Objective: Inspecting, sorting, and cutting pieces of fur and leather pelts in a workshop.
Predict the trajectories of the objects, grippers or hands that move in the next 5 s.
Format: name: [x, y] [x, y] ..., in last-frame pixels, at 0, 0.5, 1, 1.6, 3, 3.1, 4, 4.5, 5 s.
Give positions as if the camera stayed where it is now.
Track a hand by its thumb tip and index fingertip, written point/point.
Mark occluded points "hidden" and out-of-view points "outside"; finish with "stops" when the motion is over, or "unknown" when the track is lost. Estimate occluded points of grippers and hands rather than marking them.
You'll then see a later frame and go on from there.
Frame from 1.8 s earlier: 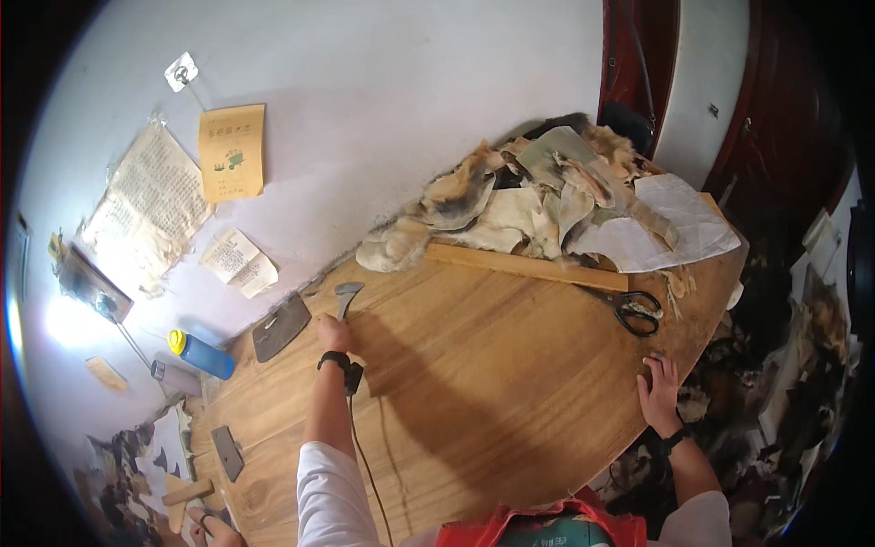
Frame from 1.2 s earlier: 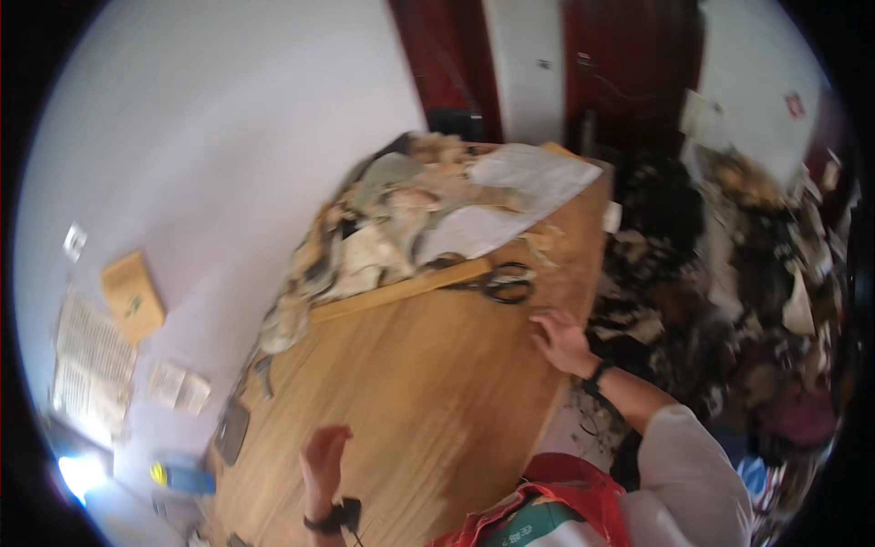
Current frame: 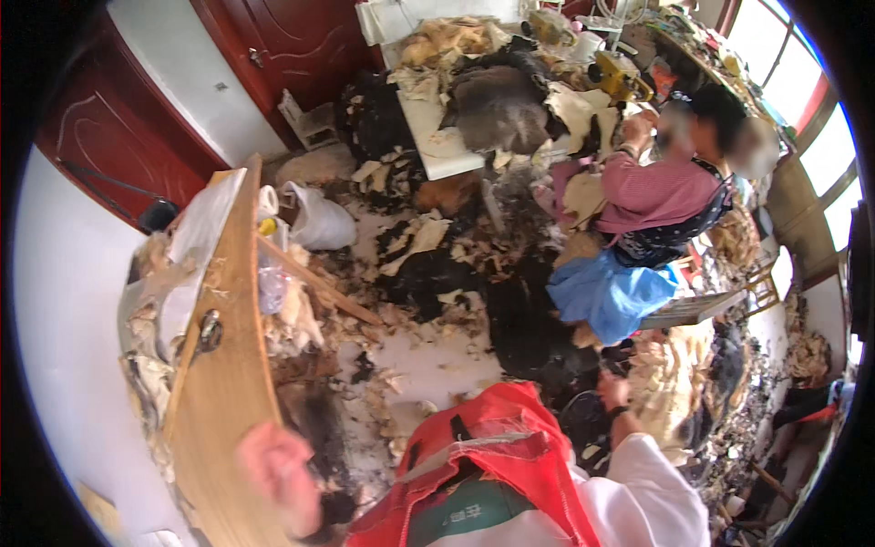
left hand: [268, 434]/[283, 428] [271, 402]/[286, 398] [210, 417]/[221, 413] [207, 437]/[216, 443] [181, 512]/[185, 528] unknown
right hand: [617, 380]/[618, 384] [559, 409]/[560, 409] [509, 378]/[516, 379] [550, 428]/[550, 426] [516, 404]/[520, 406] [514, 404]/[518, 407] [512, 413]/[525, 412] [515, 406]/[525, 407] [513, 406]/[524, 408]

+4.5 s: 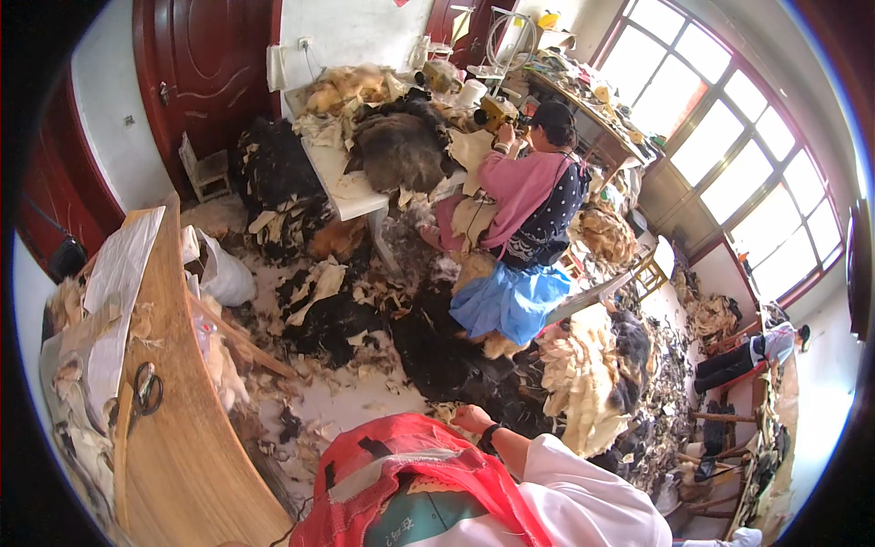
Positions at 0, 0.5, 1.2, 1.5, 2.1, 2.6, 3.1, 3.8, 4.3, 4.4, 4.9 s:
bunch of black fur pelts: [332, 317] [332, 317] [332, 317] [332, 317] [332, 317] [332, 317] [332, 317] [316, 314] [300, 286] [300, 286] [314, 295]
right hand: [448, 421]/[456, 421] [446, 421]/[456, 421] [452, 412]/[461, 413] [449, 389]/[454, 391] [412, 301]/[421, 304] [387, 304]/[388, 304] [352, 310]/[355, 314] [338, 294]/[347, 303] [302, 250]/[300, 253] [328, 275]/[330, 279] [345, 308]/[360, 299]

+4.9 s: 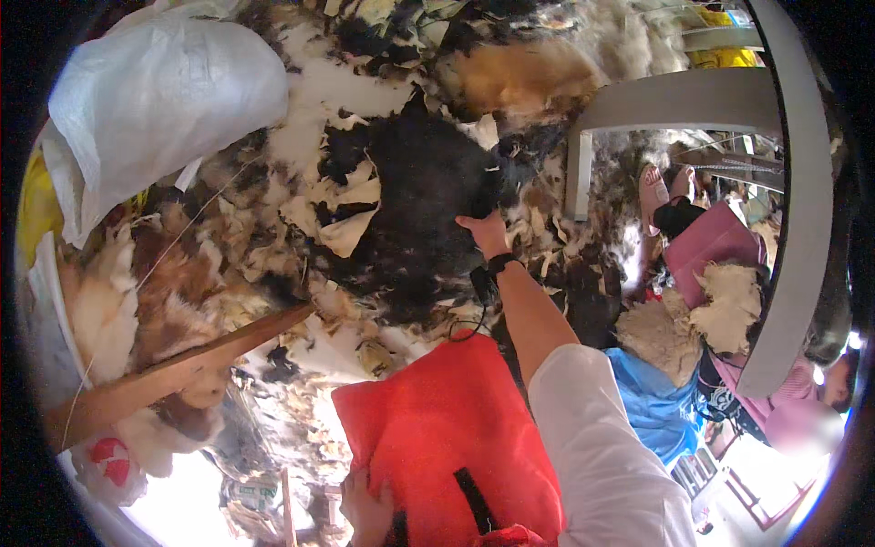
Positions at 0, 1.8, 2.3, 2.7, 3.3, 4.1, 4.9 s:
bunch of black fur pelts: [413, 205] [382, 228] [389, 218] [377, 208] [406, 242] [424, 414] outside
left hand: [387, 485]/[365, 470] [406, 483]/[387, 471] [398, 484]/[380, 471] [394, 484]/[375, 471] [418, 481]/[400, 471] unknown
right hand: [458, 223]/[491, 215] [425, 260]/[417, 212] [426, 269]/[432, 267] [402, 196]/[380, 174] [483, 307]/[485, 300] [470, 538]/[470, 526] outside

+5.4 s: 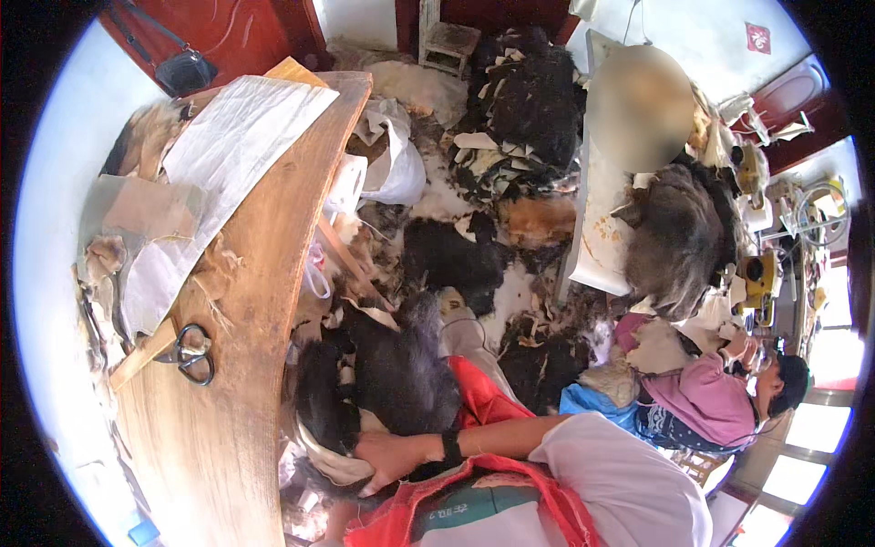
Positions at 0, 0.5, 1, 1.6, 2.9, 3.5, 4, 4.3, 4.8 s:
bunch of black fur pelts: [383, 390] [402, 398] [454, 410] outside [170, 460] stops
right hand: [367, 495]/[352, 469] [386, 457]/[380, 433] [483, 365]/[461, 333] unknown

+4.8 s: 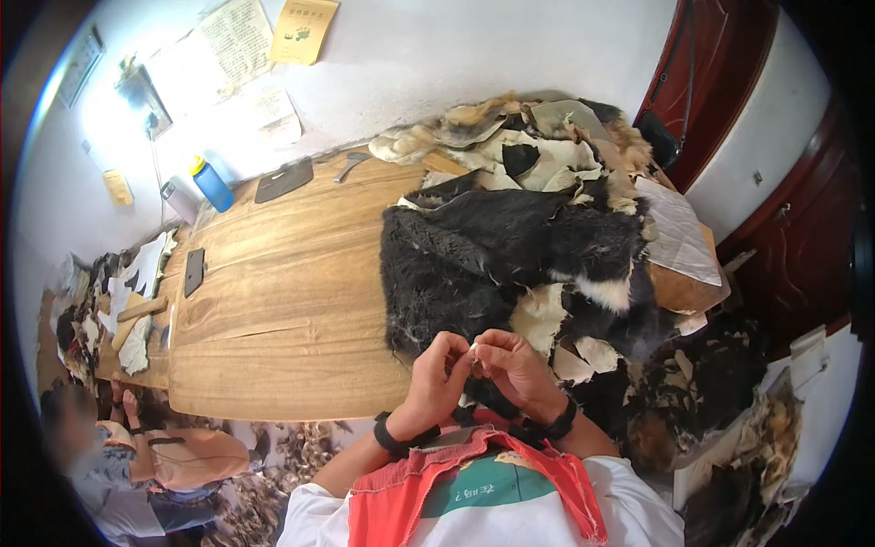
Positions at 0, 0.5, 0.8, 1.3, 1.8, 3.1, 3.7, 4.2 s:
left hand: [469, 354]/[465, 351] [457, 352]/[458, 343] [459, 353]/[458, 342] [451, 353]/[451, 350] [451, 359]/[447, 355] [444, 364]/[442, 354] [441, 366]/[442, 351] [401, 360]/[421, 318]
right hand: [485, 345]/[478, 346] [481, 334]/[468, 342] [476, 343]/[466, 346] [465, 351]/[461, 347] [464, 355]/[459, 354] [465, 346]/[449, 356] [458, 373]/[432, 364] [467, 360]/[415, 352]

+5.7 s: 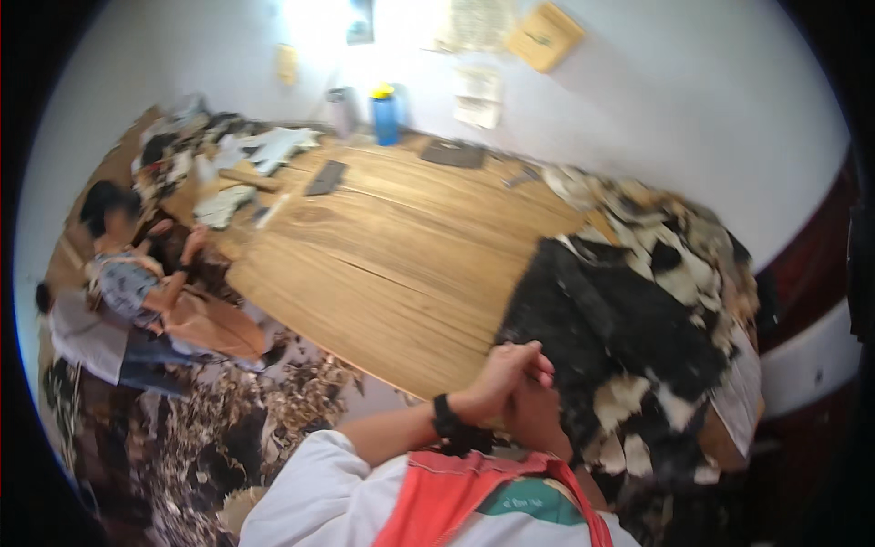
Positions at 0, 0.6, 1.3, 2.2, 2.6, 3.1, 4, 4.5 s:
left hand: [540, 344]/[548, 371] [523, 327]/[563, 335] [541, 349]/[551, 389] [526, 346]/[547, 373] [526, 339]/[559, 357] [524, 336]/[529, 387] [530, 340]/[564, 352] [541, 369]/[542, 363]
right hand: [507, 394]/[509, 372] [537, 406]/[532, 365] [516, 408]/[523, 364] [597, 383]/[572, 412] [606, 382]/[553, 381] [518, 413]/[505, 383] [534, 425]/[523, 376] [556, 413]/[545, 358]

